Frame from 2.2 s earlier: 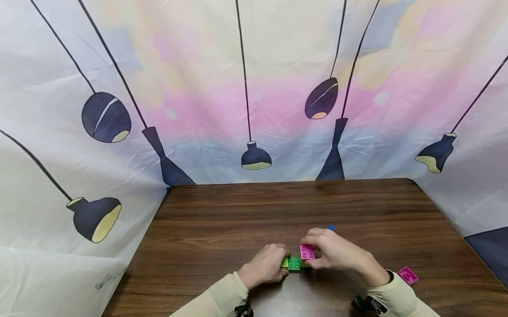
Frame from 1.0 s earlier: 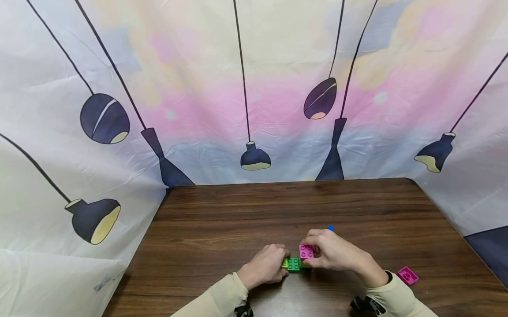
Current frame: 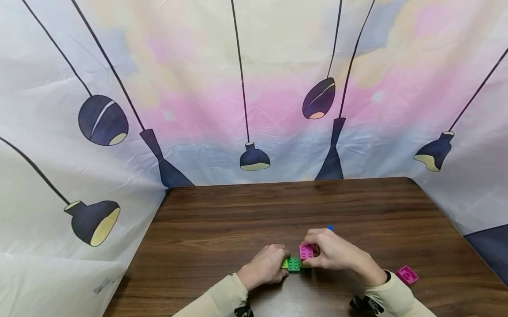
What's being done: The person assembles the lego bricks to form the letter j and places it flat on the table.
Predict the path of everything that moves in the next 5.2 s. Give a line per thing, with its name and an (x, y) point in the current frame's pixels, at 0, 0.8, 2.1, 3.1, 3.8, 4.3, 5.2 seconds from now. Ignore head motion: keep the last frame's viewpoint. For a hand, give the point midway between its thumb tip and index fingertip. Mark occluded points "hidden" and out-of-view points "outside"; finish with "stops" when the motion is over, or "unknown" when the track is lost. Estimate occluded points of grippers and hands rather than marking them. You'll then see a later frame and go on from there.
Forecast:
right hand: (296, 258) (296, 259) (318, 239) (353, 237) (373, 244) (379, 247) (383, 255)

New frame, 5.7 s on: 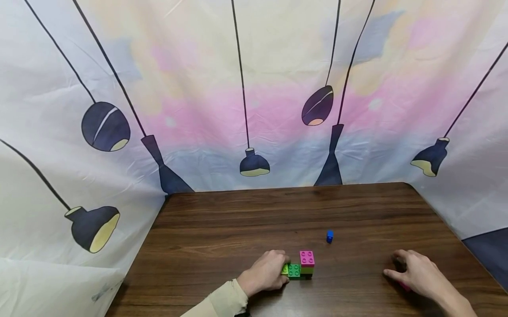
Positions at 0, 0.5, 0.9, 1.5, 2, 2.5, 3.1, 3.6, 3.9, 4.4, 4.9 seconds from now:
pink square lego brick: (406, 286) (406, 284) (406, 282) (406, 278) (407, 280) (409, 281) (407, 278) (386, 265) (373, 254) (357, 246) (344, 241)
right hand: (383, 265) (382, 268) (383, 271) (389, 276) (393, 281) (394, 283) (393, 279) (374, 266) (359, 256) (344, 247) (331, 243)

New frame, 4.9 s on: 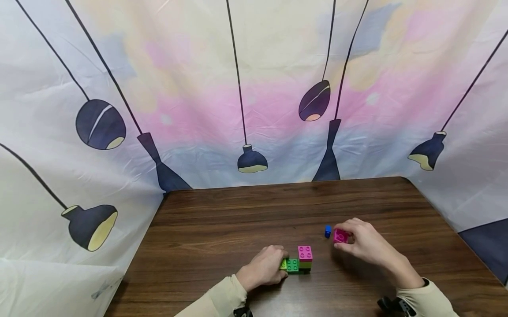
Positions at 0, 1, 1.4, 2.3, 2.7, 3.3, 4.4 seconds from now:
pink square lego brick: (341, 236) (325, 233) (321, 234) (313, 241) (310, 244) (308, 246) (306, 248)
right hand: (329, 239) (317, 237) (310, 237) (306, 243) (304, 247) (303, 249) (300, 250)

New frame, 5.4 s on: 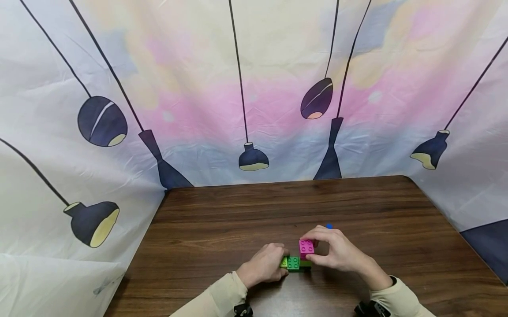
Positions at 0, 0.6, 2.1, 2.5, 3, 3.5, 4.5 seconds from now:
pink square lego brick: (304, 257) (305, 257) (305, 255) (303, 251) (304, 244) (303, 240) (303, 230)
pink square lego brick: (306, 247) (306, 247) (306, 245) (305, 240) (305, 234) (303, 230) (302, 223)
left hand: (281, 269) (281, 269) (281, 269) (283, 266) (282, 261) (282, 259) (281, 256)
right hand: (298, 250) (298, 251) (297, 248) (298, 243) (296, 236) (298, 234) (294, 227)

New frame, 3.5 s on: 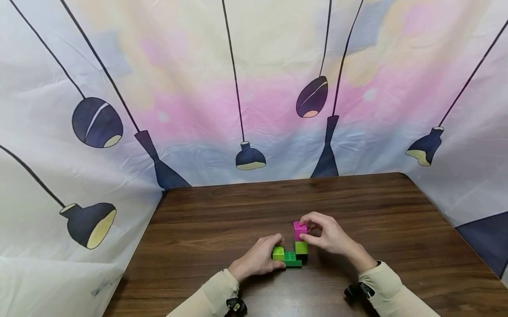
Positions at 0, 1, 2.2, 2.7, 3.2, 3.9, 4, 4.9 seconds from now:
green, lime and black lego assembly: (292, 257) (293, 253) (293, 265) stops
left hand: (279, 257) (278, 254) (277, 268) (278, 271) stops
right hand: (294, 232) (291, 226) (291, 236) (291, 238) (290, 240) (290, 240) (290, 239) (306, 218)

